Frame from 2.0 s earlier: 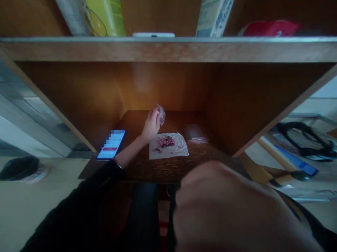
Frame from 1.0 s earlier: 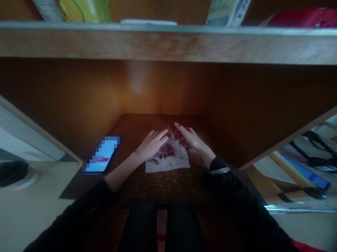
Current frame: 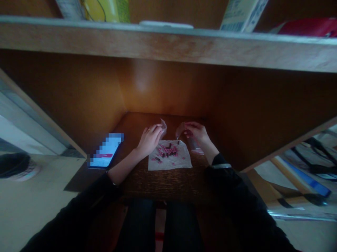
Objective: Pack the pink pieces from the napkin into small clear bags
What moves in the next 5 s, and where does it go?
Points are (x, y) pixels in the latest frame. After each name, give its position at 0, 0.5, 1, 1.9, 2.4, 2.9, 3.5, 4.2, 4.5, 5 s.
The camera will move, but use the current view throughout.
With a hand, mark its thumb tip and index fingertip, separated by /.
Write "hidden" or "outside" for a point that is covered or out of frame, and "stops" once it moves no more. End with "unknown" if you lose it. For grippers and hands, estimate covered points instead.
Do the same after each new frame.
small clear plastic bag: (163, 127) (170, 130) (174, 133) (173, 132) (171, 132) (171, 136) (169, 138) (167, 135) (168, 136) (167, 129)
left hand: (161, 132)/(163, 131) (162, 137)/(166, 135) (164, 140)/(169, 139) (166, 140)/(173, 136) (164, 135)/(167, 132) (175, 142)/(173, 147) (170, 136)/(169, 142) (163, 133)/(165, 133) (164, 135)/(169, 130) (167, 137)/(170, 135)
right hand: (184, 123)/(186, 124) (180, 123)/(180, 129) (173, 128)/(176, 136) (171, 130)/(171, 137) (173, 130)/(171, 133) (168, 133)/(170, 141) (168, 131)/(169, 139) unknown

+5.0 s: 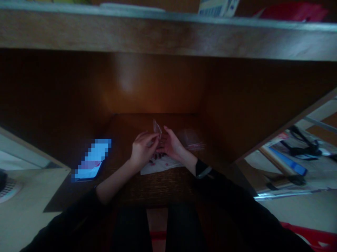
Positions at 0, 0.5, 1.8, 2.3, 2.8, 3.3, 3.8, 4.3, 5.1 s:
small clear plastic bag: (157, 130) (167, 138) (169, 140) (167, 138) (173, 137) (173, 138) (179, 140) (176, 140) (169, 127)
left hand: (158, 138)/(160, 135) (162, 147)/(164, 148) (159, 139)/(160, 139) unknown
right hand: (164, 126)/(157, 134) (168, 122)/(163, 136) (170, 127)/(170, 129) (166, 125)/(170, 123) (163, 134)/(164, 124) (178, 123)/(173, 121) (184, 132)/(184, 131) (182, 132)/(182, 132) (171, 128)/(171, 127)

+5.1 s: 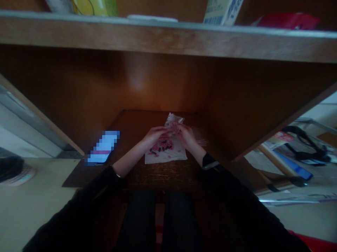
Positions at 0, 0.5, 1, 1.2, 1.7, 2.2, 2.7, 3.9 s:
small clear plastic bag: (173, 123) (169, 123) (168, 124) (169, 124) (168, 124) stops
left hand: (168, 131)/(170, 129) (162, 133)/(164, 127) (164, 133)/(165, 130) (165, 133)/(166, 130) (165, 133)/(166, 130) (166, 132)/(167, 134) stops
right hand: (175, 124)/(175, 123) (172, 130)/(171, 127) (171, 130)/(171, 129) (171, 131)/(172, 129) (169, 132)/(167, 132) (171, 128)/(170, 130) (170, 129)/(170, 134) (167, 128)/(169, 135)

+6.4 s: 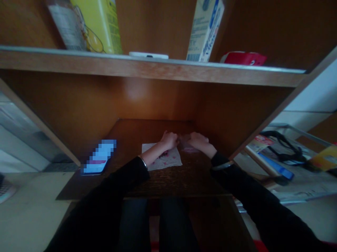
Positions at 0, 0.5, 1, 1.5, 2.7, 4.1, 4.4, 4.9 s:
small clear plastic bag: (185, 141) (169, 126) (164, 134) (163, 139) (164, 135) (162, 136) (164, 136) (166, 138)
left hand: (178, 141)/(176, 141) (163, 131)/(169, 128) (157, 138)/(164, 136) (155, 139)/(162, 139) (161, 138)/(164, 137) (154, 136)/(157, 132) (156, 137)/(161, 137) (163, 141)/(166, 136)
right hand: (185, 139)/(189, 141) (170, 124)/(168, 132) (165, 131)/(163, 137) (166, 136)/(164, 140) (162, 135)/(162, 138) (161, 140)/(160, 142) (159, 140)/(158, 141) (166, 129)/(163, 132)

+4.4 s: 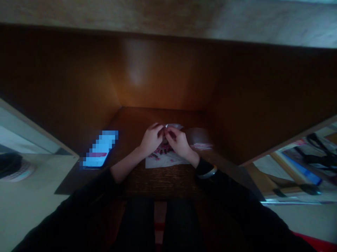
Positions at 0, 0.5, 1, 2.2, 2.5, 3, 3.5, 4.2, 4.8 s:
small clear plastic bag: (172, 129) (174, 131) hidden (180, 125) (170, 118) (166, 118) (168, 128) stops
left hand: (162, 130)/(167, 130) (170, 135)/(174, 130) (175, 147)/(169, 136) (172, 135)/(172, 134) (163, 125)/(162, 129) (165, 126)/(163, 131) (164, 125)/(163, 131) (166, 131)/(166, 132) (166, 129)/(169, 129)
right hand: (166, 133)/(164, 135) (175, 121)/(170, 125) unknown

